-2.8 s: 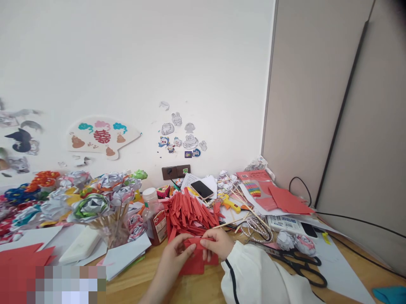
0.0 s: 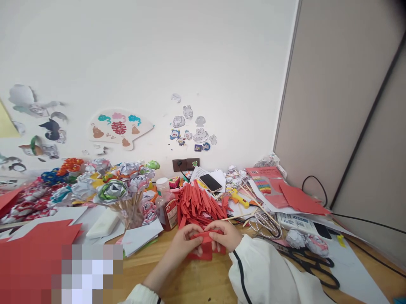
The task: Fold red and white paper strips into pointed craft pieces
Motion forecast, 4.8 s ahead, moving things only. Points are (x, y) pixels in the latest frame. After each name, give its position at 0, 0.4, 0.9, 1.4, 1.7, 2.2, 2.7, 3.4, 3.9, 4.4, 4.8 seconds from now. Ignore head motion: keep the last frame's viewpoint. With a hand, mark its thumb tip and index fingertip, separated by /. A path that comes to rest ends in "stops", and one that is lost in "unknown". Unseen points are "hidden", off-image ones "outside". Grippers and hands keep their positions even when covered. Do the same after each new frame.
left hand: (207, 237)/(203, 234) (202, 235)/(201, 234) (209, 244)/(206, 246) (208, 241)/(203, 249) (205, 235)/(200, 244) (199, 224)/(196, 233) (201, 227)/(202, 228) (195, 224)/(195, 234) (193, 223)/(194, 235) (202, 228)/(202, 231) (203, 232)/(205, 236)
right hand: (208, 234)/(205, 233) (209, 234)/(207, 234) (207, 243)/(206, 234) (211, 236)/(212, 229) (213, 231)/(215, 227) (207, 243)/(208, 250) (207, 246)/(208, 253) (201, 250)/(206, 258) (200, 250)/(204, 261) (199, 248)/(201, 268) (207, 233)/(206, 235)

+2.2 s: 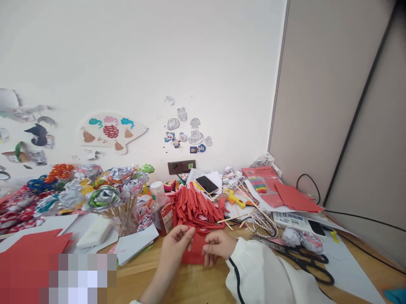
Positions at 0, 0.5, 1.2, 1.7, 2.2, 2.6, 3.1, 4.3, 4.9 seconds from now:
left hand: (195, 228)/(192, 237) (197, 230)/(198, 231) (191, 228)/(191, 238) (188, 227)/(190, 239) (198, 232)/(199, 234) (199, 235)/(201, 240) (203, 241)/(203, 251) (204, 241)/(205, 253) (198, 237)/(197, 245)
right hand: (203, 247)/(205, 254) (203, 250)/(205, 257) (197, 254)/(203, 263) (197, 254)/(201, 265) (195, 252)/(198, 273) (203, 236)/(202, 239) (206, 237)/(207, 246) (205, 242)/(202, 237) (211, 229)/(211, 231)

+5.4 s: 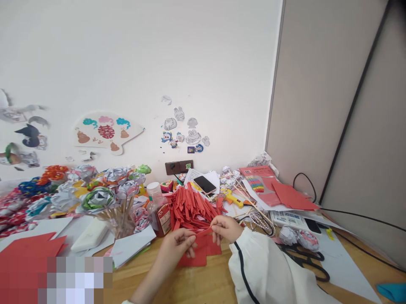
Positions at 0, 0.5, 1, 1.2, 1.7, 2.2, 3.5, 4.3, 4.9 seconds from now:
narrow folded red paper strip: (202, 233) (210, 215) hidden hidden hidden hidden hidden hidden hidden
red paper rectangle: (196, 258) (196, 258) (195, 248) (197, 242) (196, 245) (197, 250) (202, 246) (207, 240) (201, 242)
left hand: (197, 236)/(196, 241) (195, 240)/(194, 238) (197, 262)/(198, 251) (194, 241)/(194, 251) (197, 236)/(200, 238) (201, 236)/(203, 244) (210, 251)/(206, 258) (209, 248)/(204, 257) (203, 238)/(206, 246)
right hand: (210, 228)/(211, 230) (216, 212)/(220, 218) (213, 218)/(208, 215) (212, 234)/(208, 233) (201, 245)/(200, 247) (205, 238)/(205, 237) (207, 229)/(210, 232) (217, 213)/(216, 222) (206, 231)/(204, 239)

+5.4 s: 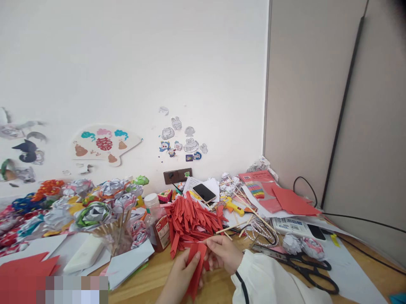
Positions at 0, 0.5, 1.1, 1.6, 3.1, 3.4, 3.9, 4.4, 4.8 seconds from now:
red paper rectangle: (197, 265) (199, 270) (199, 274) (200, 278) (206, 282) (208, 283) (207, 287) (209, 289) (210, 290)
left hand: (202, 251)/(204, 260) (206, 256)/(201, 263) (205, 255)/(206, 258) (207, 255)/(206, 262) (201, 248)/(205, 256) (202, 248)/(204, 260) (207, 260)/(201, 268) (206, 261)/(202, 270) (207, 264)/(202, 272)
right hand: (207, 242)/(201, 247) (202, 254)/(204, 252) (205, 250)/(205, 252) (203, 252)/(206, 253) (207, 255)/(211, 263) (208, 258)/(212, 265) (207, 261)/(211, 268) stops

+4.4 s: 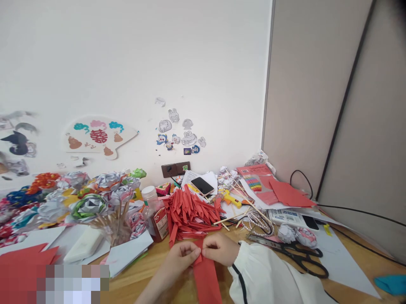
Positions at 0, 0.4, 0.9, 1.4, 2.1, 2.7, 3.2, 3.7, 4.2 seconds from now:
red paper rectangle: (206, 275) (207, 277) (208, 276) (202, 276) (194, 242) (197, 253) (195, 250) (199, 257) (198, 258)
left hand: (204, 250)/(199, 259) (204, 253)/(199, 261) (206, 253)/(198, 261) (203, 246)/(196, 259) (184, 231)/(180, 234) (200, 242)/(198, 251) (196, 244)/(195, 251) (201, 243)/(200, 253) (201, 243)/(202, 249)
right hand: (204, 252)/(208, 258) (204, 253)/(208, 259) (204, 251)/(207, 257) (200, 260)/(206, 259) (203, 244)/(205, 248) (207, 228)/(201, 237) (203, 239)/(201, 240) (202, 243)/(205, 241) (202, 236)/(204, 242)

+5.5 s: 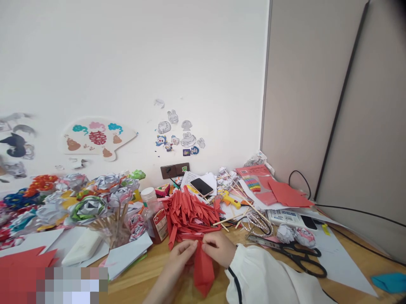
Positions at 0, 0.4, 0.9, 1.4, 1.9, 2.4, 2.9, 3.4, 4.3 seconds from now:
red paper rectangle: (203, 269) (203, 270) (201, 273) (201, 276) (202, 275) (205, 274) (206, 277) (206, 280) (196, 242)
left hand: (200, 241)/(202, 249) (201, 242)/(202, 253) (200, 244)/(197, 255) (200, 248)/(196, 256) (197, 245)/(195, 254) (199, 247)/(198, 255) (201, 255)/(197, 260) (203, 261)/(197, 261) (191, 235)/(184, 243)
right hand: (204, 246)/(209, 254) (203, 248)/(208, 256) (202, 249)/(206, 256) (200, 255)/(205, 262) (201, 253)/(206, 259) (202, 252)/(207, 258) (202, 256)/(204, 262) (203, 258)/(206, 264) (203, 239)/(205, 239)

